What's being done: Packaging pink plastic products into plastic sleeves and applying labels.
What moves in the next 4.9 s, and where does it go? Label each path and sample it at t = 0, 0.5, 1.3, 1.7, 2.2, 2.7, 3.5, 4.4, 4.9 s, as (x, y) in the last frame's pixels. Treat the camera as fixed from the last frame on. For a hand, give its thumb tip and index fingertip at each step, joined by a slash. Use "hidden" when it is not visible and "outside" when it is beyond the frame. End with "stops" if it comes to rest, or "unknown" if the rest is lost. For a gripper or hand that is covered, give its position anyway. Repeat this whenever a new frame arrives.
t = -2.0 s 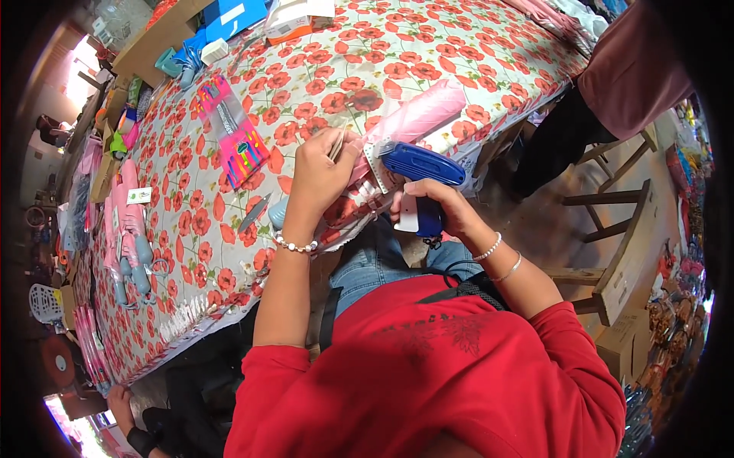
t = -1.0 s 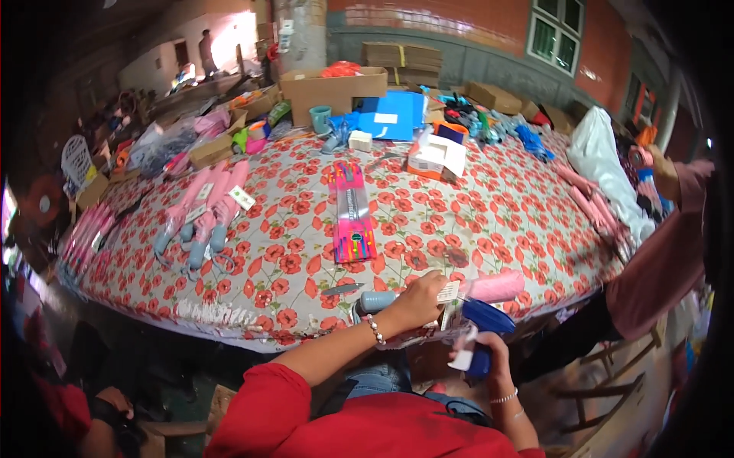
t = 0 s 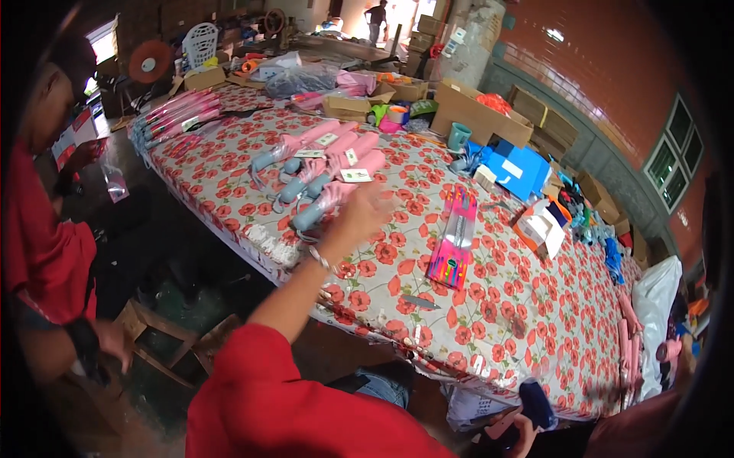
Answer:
blue tagging gun: (533, 409) (556, 388) (565, 382) (570, 367) (566, 365) (560, 358) (546, 408) (549, 395) (545, 391)
stack of white paper tags: (504, 322) (545, 322) (557, 347) (554, 331) (552, 317) hidden hidden hidden (536, 354)
left hand: (396, 205)/(388, 194) (554, 333)/(547, 327) (565, 355)/(566, 349) (558, 330)/(560, 321) (556, 325)/(559, 323) (525, 310)/(526, 313) (473, 232)/(450, 219) (521, 307)/(525, 300) (544, 370)/(542, 373)
right hand: (514, 405)/(513, 389) (541, 392)/(554, 369) (560, 383)/(556, 367) (565, 364)/(560, 356) (561, 362)/(551, 355) (542, 361)/(549, 354) (541, 411)/(531, 400) (540, 396)/(528, 392) (533, 394)/(515, 385)

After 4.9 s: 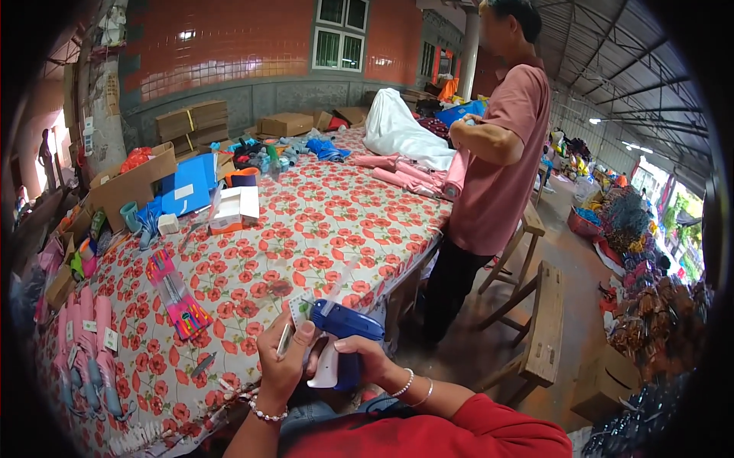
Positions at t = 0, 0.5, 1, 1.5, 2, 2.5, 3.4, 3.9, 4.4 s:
blue tagging gun: (345, 331) (340, 333) (342, 321) (356, 313) (353, 323) (344, 323) (329, 322) (339, 332) (343, 344)
stack of white paper tags: (286, 333) (296, 347) (281, 334) (240, 307) (262, 325) (151, 275) hidden hidden (166, 327)
flat pink packet of brushes: (177, 293) (177, 293) (177, 293) (177, 293) (177, 293) (167, 302) (190, 305) (179, 306) (177, 300)
left hand: (310, 331)/(314, 334) (307, 338)/(302, 314) (299, 331)/(300, 310) (251, 301)/(259, 296) (267, 323)/(265, 317) (161, 274)/(151, 284) (183, 286)/(162, 286) (188, 303)/(165, 298) (184, 337)/(169, 336)
right hand: (338, 346)/(315, 362) (334, 345)/(313, 361) (336, 333)/(319, 350) (352, 326)/(334, 339) (351, 335)/(333, 338) (342, 333)/(325, 344) (330, 332)/(312, 334) (338, 343)/(320, 340) (343, 355)/(319, 359)

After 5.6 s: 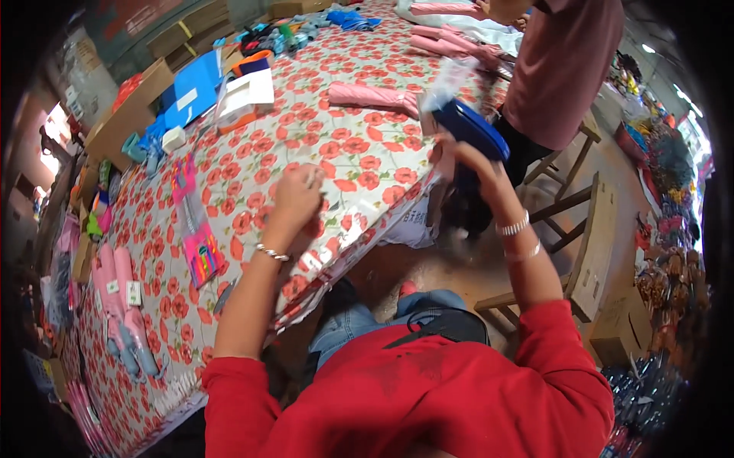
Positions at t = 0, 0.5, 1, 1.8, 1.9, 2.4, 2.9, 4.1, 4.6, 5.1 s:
blue tagging gun: (470, 137) (447, 94) (452, 189) (383, 247) (379, 252) (364, 245) (363, 243) (449, 207) (423, 262) (419, 268)
pink folded umbrella with gray handle: (384, 100) (388, 99) (358, 142) (319, 220) (317, 224) (329, 222) (328, 223) (329, 219) (299, 249) (147, 309)
stack of white paper tags: hidden (359, 183) (364, 137) (295, 229) (295, 230) (294, 231) (293, 234) (300, 225) (243, 337) (125, 337)
left hand: (317, 179)/(320, 181) (353, 188)/(359, 173) (369, 145)/(351, 133) (302, 242)/(296, 231) (300, 232)/(292, 223) (303, 233)/(307, 232) (303, 234)/(303, 235) (305, 232)/(293, 228) (256, 342)/(230, 309) (134, 329)/(122, 316)
right hand: (458, 153)/(444, 155) (442, 112)/(447, 97) (440, 198)/(429, 192) (378, 252)/(359, 254) (374, 255)/(356, 258) (356, 252)/(344, 260) (354, 251)/(343, 260) (424, 233)/(402, 229) (418, 290)/(399, 298) (409, 290)/(395, 288)

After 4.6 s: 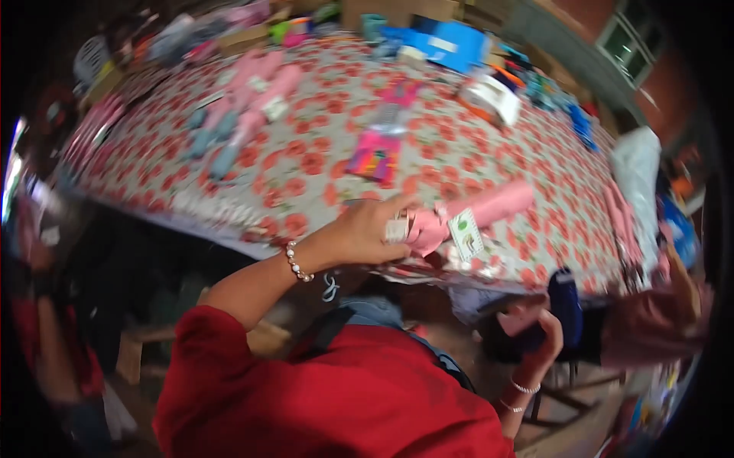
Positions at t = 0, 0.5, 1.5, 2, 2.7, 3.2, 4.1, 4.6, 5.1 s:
blue tagging gun: (561, 307) (540, 311) (519, 281) (530, 275) (540, 309) (531, 312) (536, 308) (532, 328) (538, 328)
pink folded umbrella with gray handle: (442, 222) (272, 124) (281, 118) stops
stack of white paper tags: (397, 230) (278, 111) (476, 225) (490, 245) (463, 192) (411, 114) hidden hidden (124, 193)
flat pink packet of brushes: (385, 129) (385, 129) (385, 129) (385, 129) (385, 129) (399, 130) (407, 119) stops
left hand: (403, 244)/(414, 203) (300, 117)/(296, 98) (486, 231)/(477, 216) (502, 249)/(506, 235) (473, 196)/(477, 198) (415, 126)/(393, 117) (393, 158)/(381, 135) (433, 168)/(422, 160) (74, 194)/(62, 166)
right hand: (538, 321)/(527, 315) (522, 319)/(512, 310) (504, 286)/(498, 263) (513, 286)/(500, 276) (522, 315)/(509, 308) (520, 316)/(510, 305) (518, 315)/(504, 313) (519, 334)/(500, 329) (527, 333)/(510, 326)

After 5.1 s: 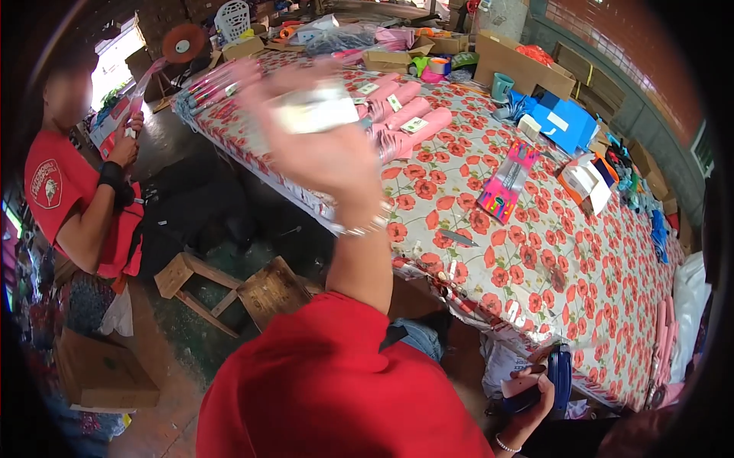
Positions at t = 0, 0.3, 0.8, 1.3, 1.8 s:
blue tagging gun: (556, 378) (564, 380) (595, 357) (593, 354) (581, 359)
stack of white paper tags: (315, 111) (479, 212) (591, 315) (571, 289) (548, 263)
left hand: (277, 90)/(275, 68) (562, 305)/(560, 304) (598, 328)/(602, 322) (575, 303)/(583, 296) (555, 269)/(559, 266)
right hand: (545, 378)/(533, 369) (548, 389)/(538, 376) (587, 355)/(586, 329) (586, 356)/(579, 336) (577, 360)/(565, 345)

